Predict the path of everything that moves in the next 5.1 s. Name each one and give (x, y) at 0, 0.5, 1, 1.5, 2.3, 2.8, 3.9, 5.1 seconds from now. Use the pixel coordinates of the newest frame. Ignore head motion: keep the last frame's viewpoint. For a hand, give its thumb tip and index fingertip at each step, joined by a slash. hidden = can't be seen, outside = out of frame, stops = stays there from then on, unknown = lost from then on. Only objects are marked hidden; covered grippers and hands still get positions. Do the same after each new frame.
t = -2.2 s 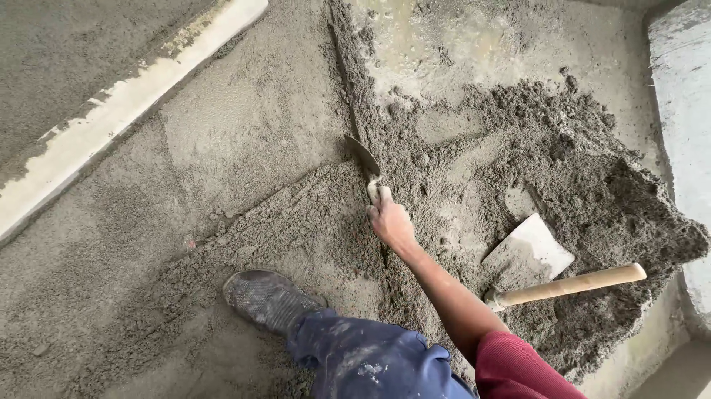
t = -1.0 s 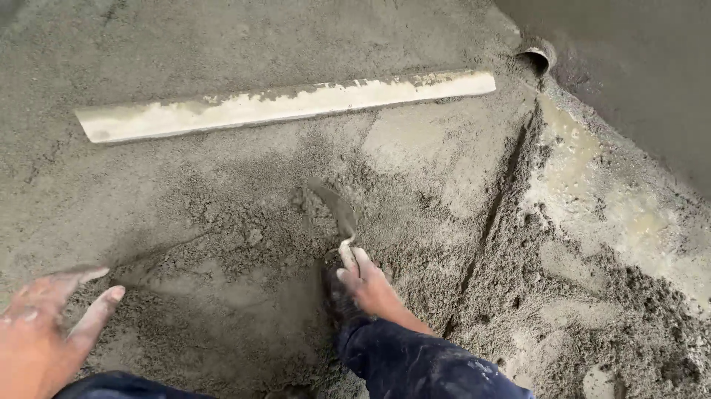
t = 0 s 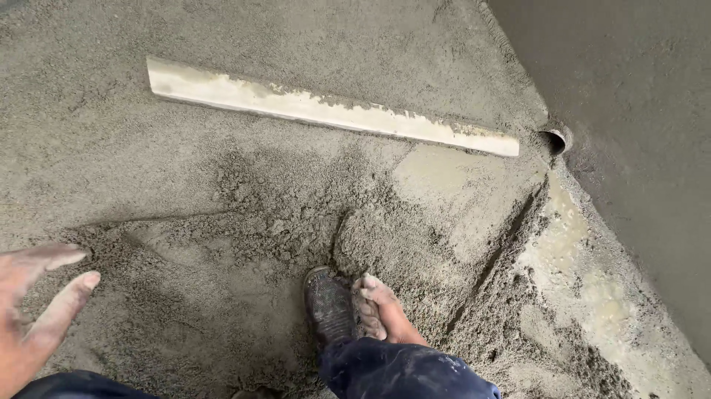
metal hand trowel: (364, 257) (696, 58) (509, 133) (316, 252) (447, 23) (305, 288) (249, 323) (249, 323)
long white screed board: (331, 112) (331, 112) (331, 112) (331, 112) hidden hidden (329, 122) (309, 164)
left hand: (106, 273)/(78, 259) (143, 250)/(128, 224) (140, 269)/(127, 245) (114, 285)/(94, 263) outside (69, 282)/(51, 263) (98, 266)/(81, 236) (142, 197)/(142, 149)
right hand: (363, 289)/(358, 287) (568, 152)/(579, 110) (499, 180)/(503, 171) (339, 271)/(344, 272) (373, 104)/(395, 65) (338, 319)/(343, 315) (372, 150)/(363, 112) (324, 181)/(307, 140)

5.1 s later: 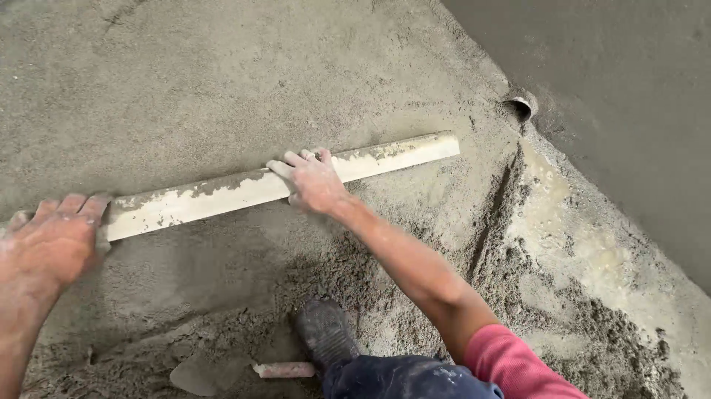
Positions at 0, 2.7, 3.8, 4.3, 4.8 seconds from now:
long white screed board: (278, 183) (281, 227) (273, 195) (279, 262) (330, 150)
left hand: (107, 254)/(97, 205) (123, 294)/(113, 250) (118, 243)/(106, 220) unknown
right hand: (293, 200)/(268, 163) (335, 236)/(323, 200) (329, 205)/(319, 168) (337, 267)/(326, 231) (383, 152)/(382, 120)

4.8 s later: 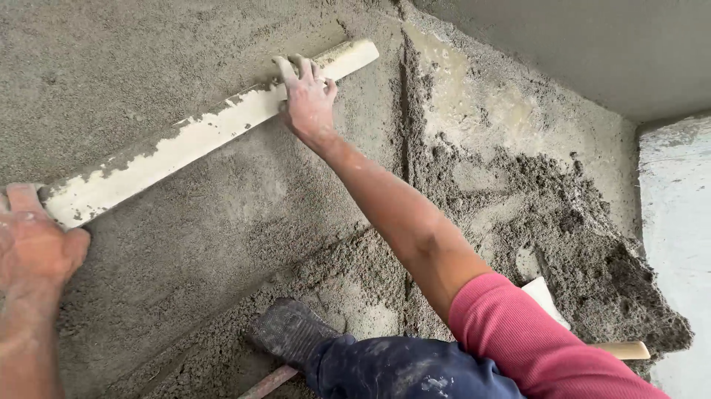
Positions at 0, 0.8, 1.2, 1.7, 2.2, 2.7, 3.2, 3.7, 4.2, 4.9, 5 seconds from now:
long white screed board: (217, 127) (207, 54) (245, 52) (226, 92) (209, 193) (230, 297) (145, 104) (153, 80) (214, 106) (241, 290) (245, 319)
left hand: (72, 234)/(23, 192) (157, 126)/(89, 69) (272, 84)/(265, 26) (235, 124)/(237, 75) (259, 191)/(266, 147) (235, 319)/(254, 267) (137, 150)/(140, 109) (126, 139)/(131, 93) (226, 131)/(241, 96) (241, 325)/(253, 287) (235, 360)/(254, 317)
right hand: (289, 112)/(274, 69) (357, 183)/(358, 159) (358, 210)/(354, 188) (355, 236)/(355, 219) (343, 237)/(342, 219) (324, 246)/(323, 232) (336, 254)/(334, 240) (366, 261)/(363, 248) (374, 266)/(374, 255) (365, 251)/(363, 240) (364, 255)/(362, 242)

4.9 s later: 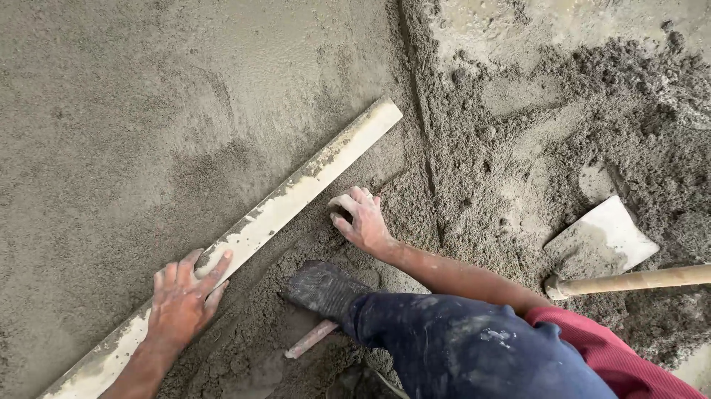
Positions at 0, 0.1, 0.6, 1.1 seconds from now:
metal hand trowel: (278, 364) (278, 364) (278, 364) (254, 386)
long white screed board: (220, 257) (225, 281) (179, 252) (173, 222)
left hand: (223, 286)/(230, 254) (220, 314)/(232, 279) (190, 279)/(195, 248) (188, 253)/(175, 211)
right hand: (335, 217)/(333, 206) (335, 220)/(332, 208) (331, 219)/(328, 207) (332, 356)/(296, 345)

